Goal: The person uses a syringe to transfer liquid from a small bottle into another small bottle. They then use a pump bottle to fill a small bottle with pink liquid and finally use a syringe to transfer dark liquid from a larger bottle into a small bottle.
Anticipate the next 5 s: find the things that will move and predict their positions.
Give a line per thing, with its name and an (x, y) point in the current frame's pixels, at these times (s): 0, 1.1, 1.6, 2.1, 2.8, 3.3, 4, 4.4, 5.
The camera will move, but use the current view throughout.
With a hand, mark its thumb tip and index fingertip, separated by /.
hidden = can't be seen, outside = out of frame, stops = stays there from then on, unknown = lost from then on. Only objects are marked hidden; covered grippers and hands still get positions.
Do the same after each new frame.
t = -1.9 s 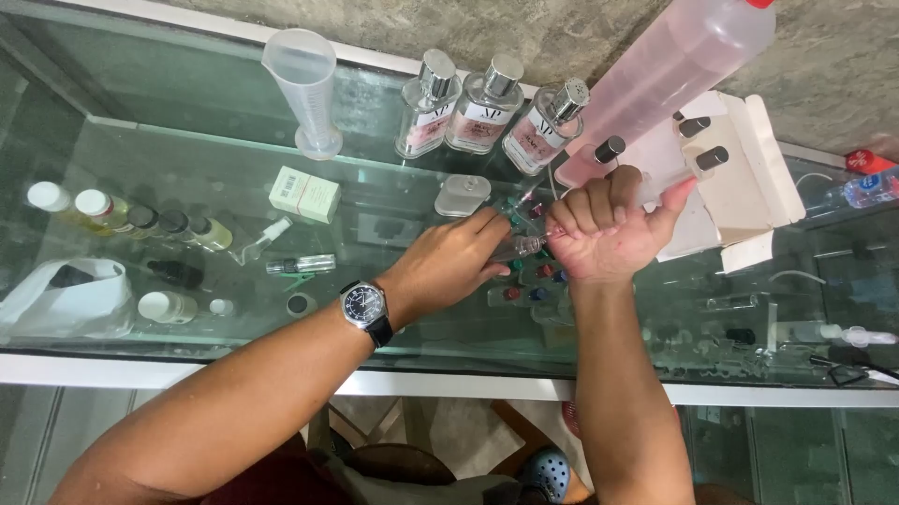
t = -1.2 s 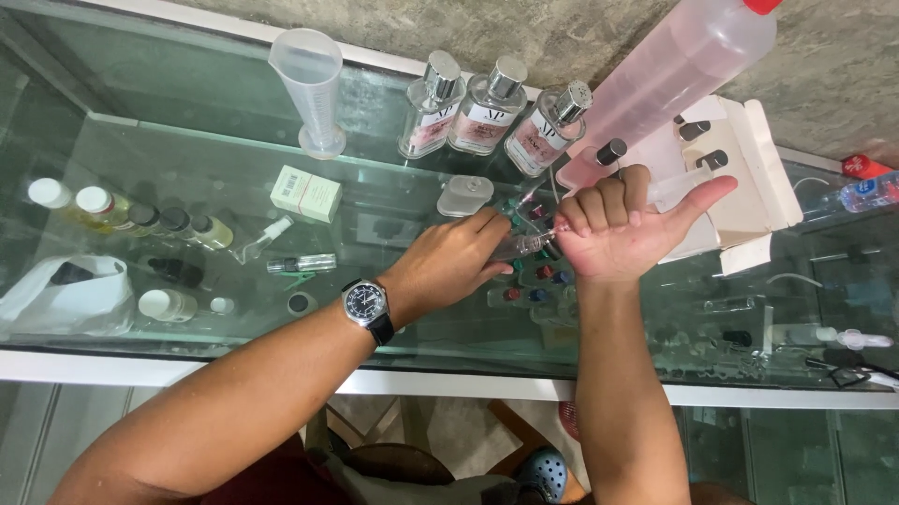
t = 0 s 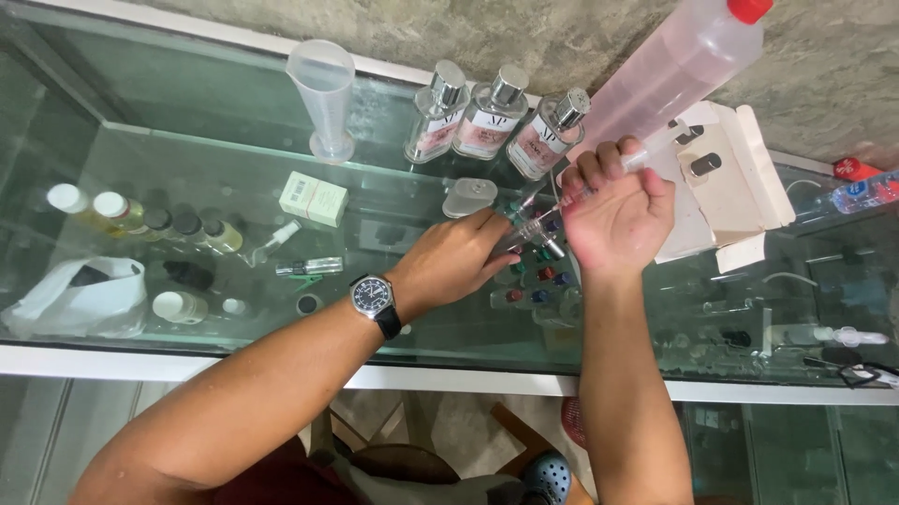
small clear glass vial: (520, 236) (441, 170) (459, 171) (518, 243) (514, 242) (524, 270) (533, 283) stops
plastic syringe with pink tip: (604, 174) (606, 295) (583, 316) (720, 292) (728, 295) (637, 287) (661, 279) stops
left hand: (506, 261)/(504, 232) (466, 177)/(457, 155) (471, 186)/(466, 151) (509, 263)/(507, 234) (507, 255)/(508, 230) (510, 280)/(515, 253) (522, 294)/(523, 269) stops
right hand: (655, 177)/(632, 152) (596, 300)/(615, 292) (565, 320)/(575, 299) (750, 299)/(739, 288) (753, 303)/(751, 289) (681, 322)/(655, 282) (759, 277)/(661, 298) (764, 289)/(648, 302) (773, 299)/(650, 305)

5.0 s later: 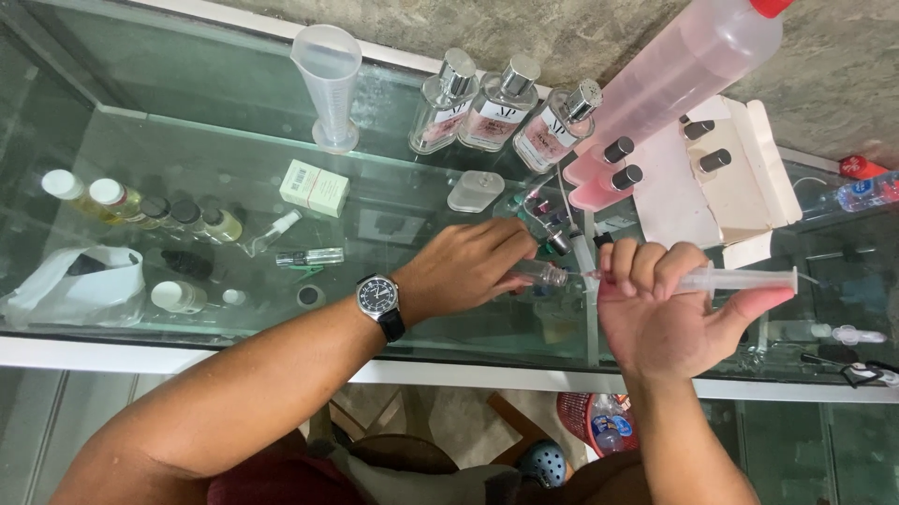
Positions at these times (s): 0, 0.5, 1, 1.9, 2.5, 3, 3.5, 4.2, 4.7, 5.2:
small clear glass vial: (538, 272) (526, 237) (471, 186) (435, 138) (392, 105) (388, 98) (394, 95) (402, 100) (400, 107) (408, 99)
plastic syringe with pink tip: (671, 279) (777, 289) (616, 284) (538, 286) (526, 276) stops
silver spray pump with tube: (558, 244) (558, 244) (558, 244) (558, 244) (558, 244) (558, 244) (556, 251) (565, 270) stops
left hand: (530, 282)/(524, 257) (526, 254)/(519, 226) (471, 200)/(490, 178) (433, 168)/(443, 136) (405, 131)/(386, 81) (386, 126)/(381, 68) (398, 127)/(380, 65) (405, 132)/(393, 77) (408, 132)/(391, 78) (414, 125)/(396, 91)
right hand: (786, 300)/(658, 302) (768, 282)/(769, 274) (597, 276)/(628, 271) (531, 312)/(523, 268) (577, 274)/(564, 235) (562, 271)/(554, 233) (559, 280)/(545, 246) (602, 277)/(602, 247) (622, 272)/(623, 248) (606, 274)/(614, 256)

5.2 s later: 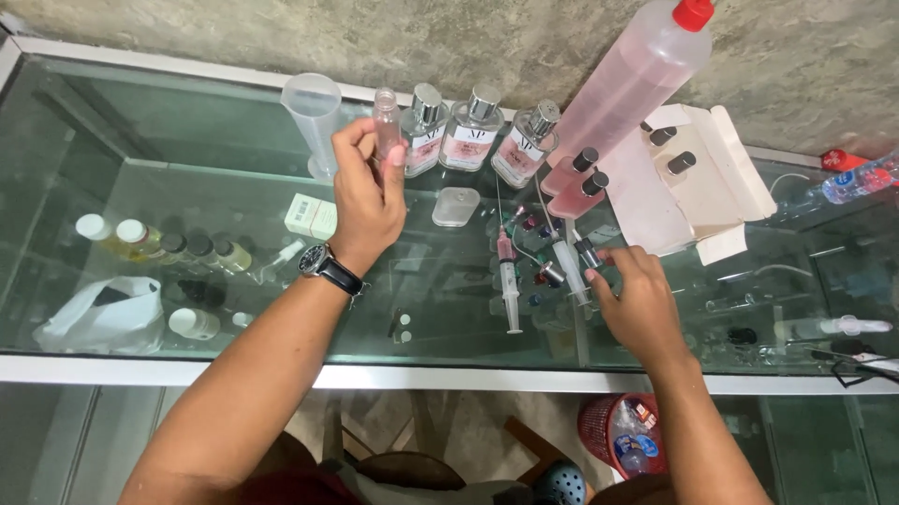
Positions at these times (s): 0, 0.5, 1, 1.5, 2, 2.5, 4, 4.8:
small clear glass vial: (388, 128) (429, 164) (503, 214) (511, 233) (517, 245) (520, 255) (518, 263) (610, 244)
black spray cap with clear cover: (589, 254) (605, 236) (574, 229) (558, 239) (569, 249) (568, 266) (562, 276) (643, 229)
left hand: (394, 150)/(377, 122) (437, 180)/(422, 149) (484, 221)/(494, 203) (492, 235)/(504, 220) (497, 247)/(513, 222) (501, 260)/(518, 238) (501, 268)/(517, 245) (479, 203)/(450, 162)
right hand: (592, 276)/(599, 259) (611, 251)/(614, 237) (587, 243)/(591, 220) (570, 246)/(567, 227) (588, 257)/(577, 240) (582, 260)/(575, 273) (561, 281)/(557, 280) (637, 238)/(643, 226)

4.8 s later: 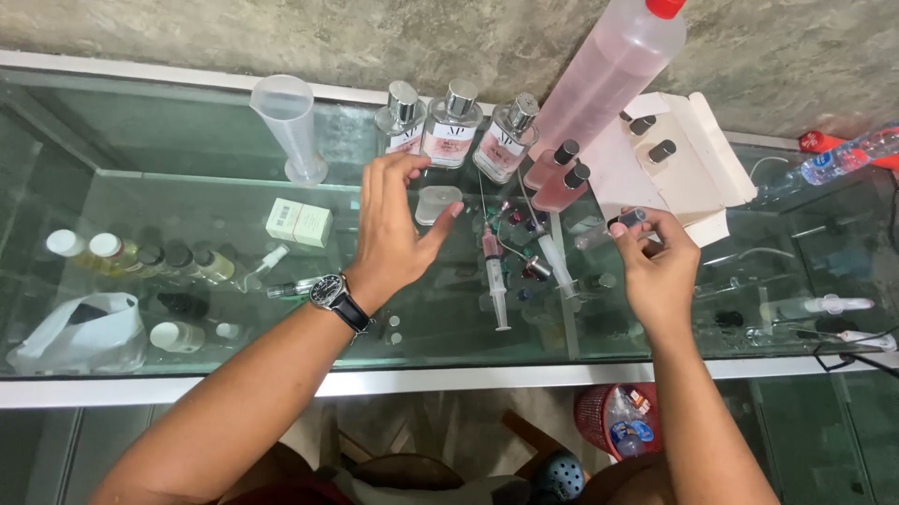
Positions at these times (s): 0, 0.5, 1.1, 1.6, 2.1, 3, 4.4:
small clear glass vial: (596, 236) (584, 232) (578, 222) stops
black spray cap with clear cover: (627, 220) (610, 216) (604, 207) stops
left hand: (461, 202)/(429, 161) (442, 229)/(431, 178) (436, 227)/(428, 192) stops
right hand: (621, 229)/(627, 216) (585, 242)/(600, 239) (571, 240)/(584, 236) (576, 243)/(595, 219) (579, 242)/(595, 217) (576, 241)/(592, 225) (579, 233)/(581, 231)

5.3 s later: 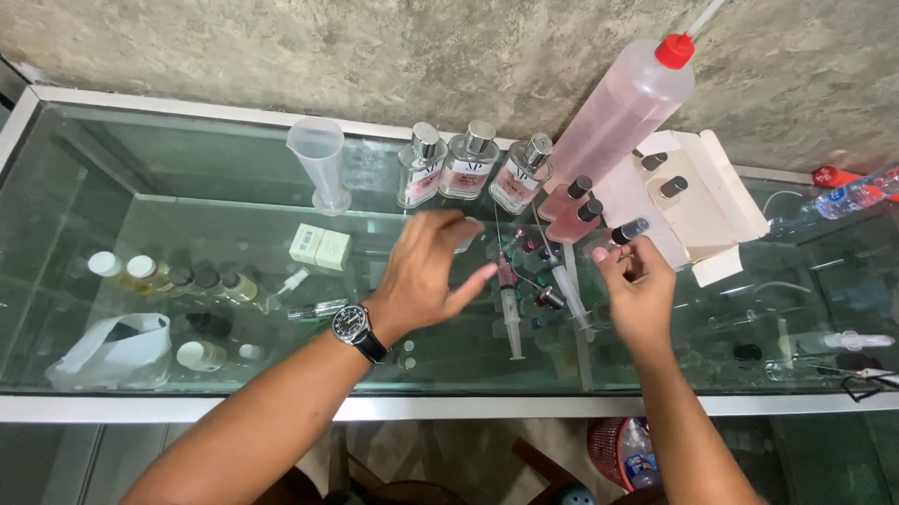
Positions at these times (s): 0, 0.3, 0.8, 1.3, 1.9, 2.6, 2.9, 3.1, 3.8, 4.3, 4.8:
small clear glass vial: (603, 244) (500, 299) (502, 279) (505, 285) (510, 268) (474, 246) (460, 235) (448, 232) (454, 236) stops
black spray cap with clear cover: (629, 230) (547, 294) (537, 277) (546, 285) (613, 269) (605, 290) (619, 337) (619, 337) (619, 337) (619, 337) hidden
large pink squeeze bottle with red cap: (621, 119) (621, 119) (621, 119) (621, 119) (621, 119) (621, 119) (621, 119) (621, 119) (635, 114) (760, 63) (628, 292)
left hand: (494, 270)/(481, 224) (503, 318)/(500, 287) (499, 295)/(498, 280) (499, 298)/(497, 279) (498, 286)/(498, 262) (480, 258)/(472, 243) (468, 243)/(459, 227) (456, 237)/(447, 225) (454, 254)/(456, 218) (452, 257)/(454, 220) (453, 257)/(458, 235)
right hand: (603, 253)/(611, 257) (505, 313)/(506, 287) (530, 286)/(519, 281) (550, 293)/(537, 279) (616, 271)/(623, 258) (592, 291)/(599, 277) (645, 239)/(688, 213) (624, 146)/(713, 110) (624, 83)/(690, 60) (746, 41)/outside (610, 306)/(656, 240)

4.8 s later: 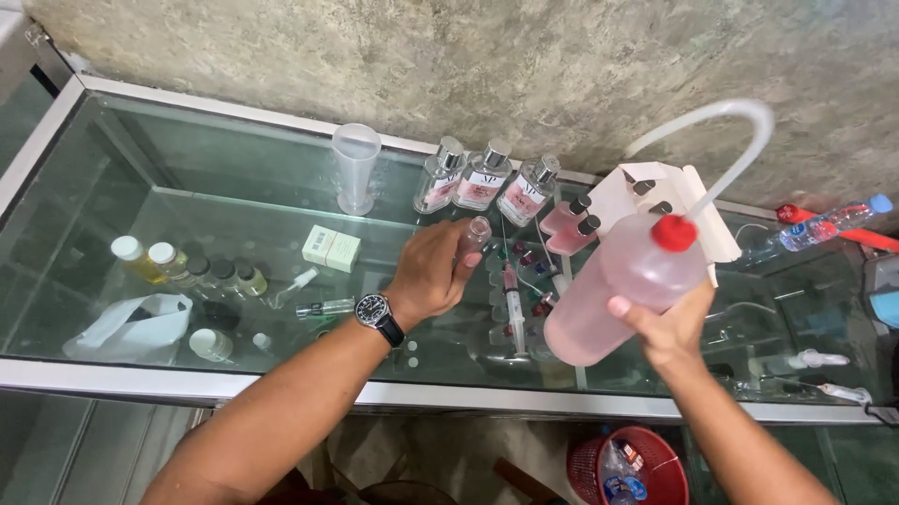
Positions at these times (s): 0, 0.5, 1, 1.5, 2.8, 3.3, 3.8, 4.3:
small clear glass vial: (473, 240) (486, 229) (522, 217) (523, 213) (509, 196) (498, 202) (497, 212) (498, 214)
large pink squeeze bottle with red cap: (624, 290) (603, 294) (599, 292) (595, 292) (581, 285) stops
left hand: (473, 253)/(475, 236) (492, 246)/(492, 218) (524, 230)/(533, 194) (525, 227)/(532, 188) (521, 216)/(517, 172) (510, 222)/(508, 187) (510, 228)/(508, 193) (507, 231)/(508, 196)
right hand: (608, 304)/(647, 247) (571, 311)/(632, 252) (563, 315)/(627, 254) (557, 318)/(620, 251) (553, 295)/(598, 254) stops

